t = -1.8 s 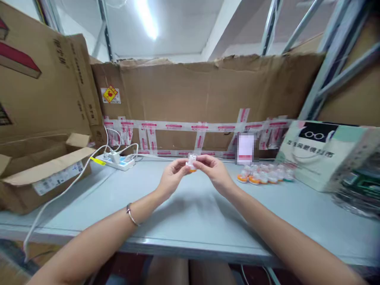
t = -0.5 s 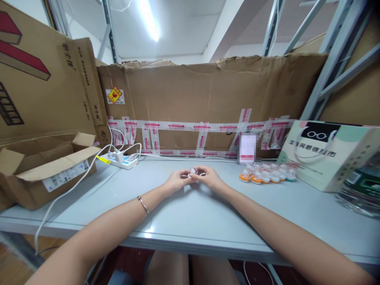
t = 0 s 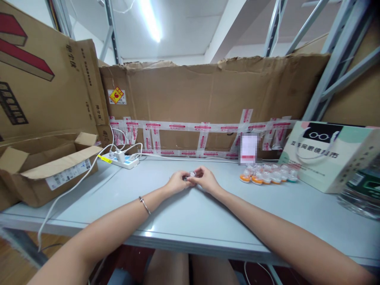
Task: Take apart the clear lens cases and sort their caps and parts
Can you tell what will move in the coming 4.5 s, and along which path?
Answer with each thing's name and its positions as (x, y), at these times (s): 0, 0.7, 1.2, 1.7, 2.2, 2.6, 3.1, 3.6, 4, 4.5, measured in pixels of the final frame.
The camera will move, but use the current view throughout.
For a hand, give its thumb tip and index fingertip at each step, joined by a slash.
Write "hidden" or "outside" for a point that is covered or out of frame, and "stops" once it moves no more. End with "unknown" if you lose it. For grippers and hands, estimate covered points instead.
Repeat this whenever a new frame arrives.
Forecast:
orange lens case base: (192, 179) (190, 180) (194, 171) (193, 172) (192, 176) (191, 179) stops
clear lens case cap: (192, 174) (190, 175) (195, 165) (195, 167) (195, 168) (196, 166) (220, 161) (219, 162) stops
left hand: (195, 184)/(194, 180) (194, 184)/(192, 181) (199, 174)/(198, 170) (198, 177)/(197, 173) (198, 180)/(197, 177) (196, 182)/(195, 179) (195, 183)/(194, 179) (194, 183)/(193, 180) (195, 183)/(192, 180) (196, 186)/(195, 183)
right hand: (188, 179)/(195, 174) (190, 179)/(189, 173) (193, 167)/(193, 164) (192, 171)/(191, 166) (192, 173)/(190, 163) (192, 172)/(195, 163) (217, 166)/(219, 160) (211, 159)/(215, 154) (191, 179)/(189, 175) (193, 179)/(190, 177)

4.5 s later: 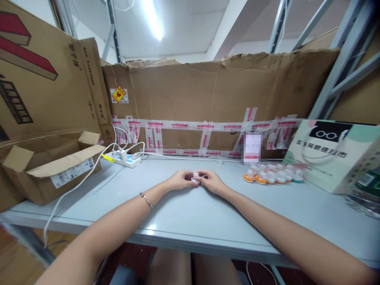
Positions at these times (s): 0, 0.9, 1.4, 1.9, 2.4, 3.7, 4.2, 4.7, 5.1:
orange lens case base: (195, 180) (194, 181) (198, 188) stops
white lens holder stem: (196, 175) (194, 170) (202, 161) (198, 165) (195, 166) (197, 170) (195, 170) (187, 164) (188, 166)
white lens basket lid: hidden hidden hidden hidden hidden hidden (198, 170) (207, 165) (211, 168)
left hand: (199, 185)/(198, 182) (199, 185)/(197, 183) (201, 192)/(202, 179) (196, 168)/(201, 165) (197, 170)/(198, 167) (197, 173)/(201, 171) (195, 172)/(198, 169) (190, 166)/(191, 166) (190, 168)/(190, 167)
right hand: (195, 178)/(192, 176) (195, 172)/(193, 170) (203, 162)/(207, 160) (199, 167)/(202, 166) (196, 169)/(195, 170) (197, 169)/(195, 172) (194, 171)/(197, 169) (206, 166)/(209, 165) (209, 169)/(213, 167)

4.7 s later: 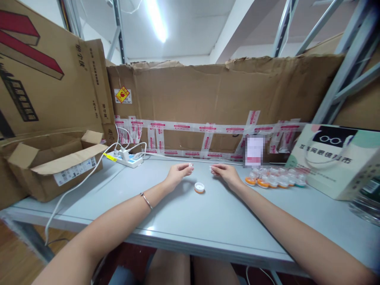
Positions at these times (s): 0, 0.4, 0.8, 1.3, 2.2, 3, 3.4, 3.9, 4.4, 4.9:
white lens holder stem: (191, 165) (191, 168) (192, 169) (197, 170) (199, 169) (200, 172) (199, 173) (200, 173) (200, 173) (199, 170)
left hand: (194, 168)/(194, 167) (194, 170)/(193, 168) (195, 171)/(195, 169) (199, 173)/(198, 172) (204, 174)/(204, 170) (199, 175)/(203, 172) (199, 176)/(200, 176) (198, 176)/(199, 176) (198, 176)/(202, 175) (201, 174)/(200, 170)
right hand: (209, 168)/(212, 167) (212, 170)/(216, 169) (215, 172)/(217, 171) (202, 170)/(200, 169) (201, 173)/(199, 173) (201, 169)/(197, 171) (200, 171)/(196, 175) (199, 172)/(195, 174) (201, 170)/(198, 173) (202, 168)/(200, 171)

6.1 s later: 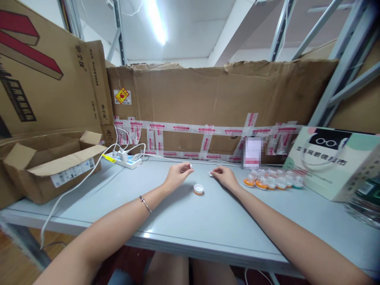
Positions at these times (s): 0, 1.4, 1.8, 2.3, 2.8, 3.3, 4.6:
white lens holder stem: (191, 166) (227, 169) (226, 173) stops
white round gear cover: (199, 188) (199, 188) (199, 188) (199, 188) (199, 188) (200, 187) (192, 172)
left hand: (193, 170)/(192, 169) (198, 170)/(199, 173) (199, 172)/(201, 175) (199, 172)/(201, 175) (200, 175)/(201, 176) (201, 197)/(199, 187) (201, 195)/(197, 188)
right hand: (211, 172)/(213, 173) (224, 166)/(226, 167) (225, 172)/(225, 173) (208, 176)/(210, 168) (209, 169)/(210, 168) (200, 196)/(198, 187) (194, 171)/(196, 166)

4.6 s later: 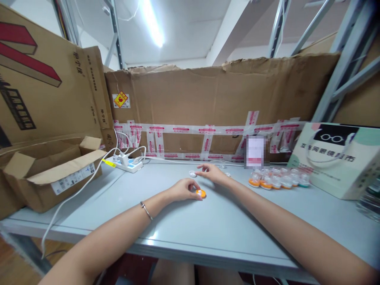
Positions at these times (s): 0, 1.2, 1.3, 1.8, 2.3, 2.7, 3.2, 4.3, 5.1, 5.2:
tiny white gear: hidden hidden hidden hidden (172, 174) (169, 177) (166, 180) stops
left hand: (203, 199)/(199, 191) (201, 195)/(198, 194) (201, 195)/(197, 196) (166, 173)/(168, 175) (167, 178)/(169, 178) (190, 182)/(193, 183) (199, 194)/(200, 193) (195, 192)/(196, 194) stops
right hand: (195, 174)/(197, 168) (201, 201)/(200, 193) (201, 200)/(200, 192) stops

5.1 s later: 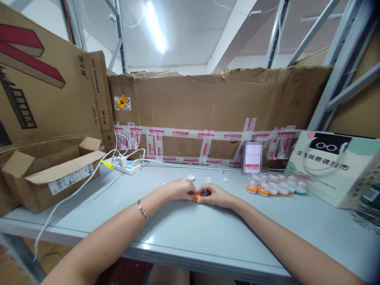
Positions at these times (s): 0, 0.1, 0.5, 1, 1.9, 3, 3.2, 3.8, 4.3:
left hand: (194, 199)/(194, 199) (194, 199)/(193, 199) (162, 175)/(164, 179) (160, 182)/(162, 184) (194, 196)/(192, 195) (197, 200)/(192, 198) (197, 199)/(192, 199) (185, 188)/(184, 190) (144, 185)/(142, 186)

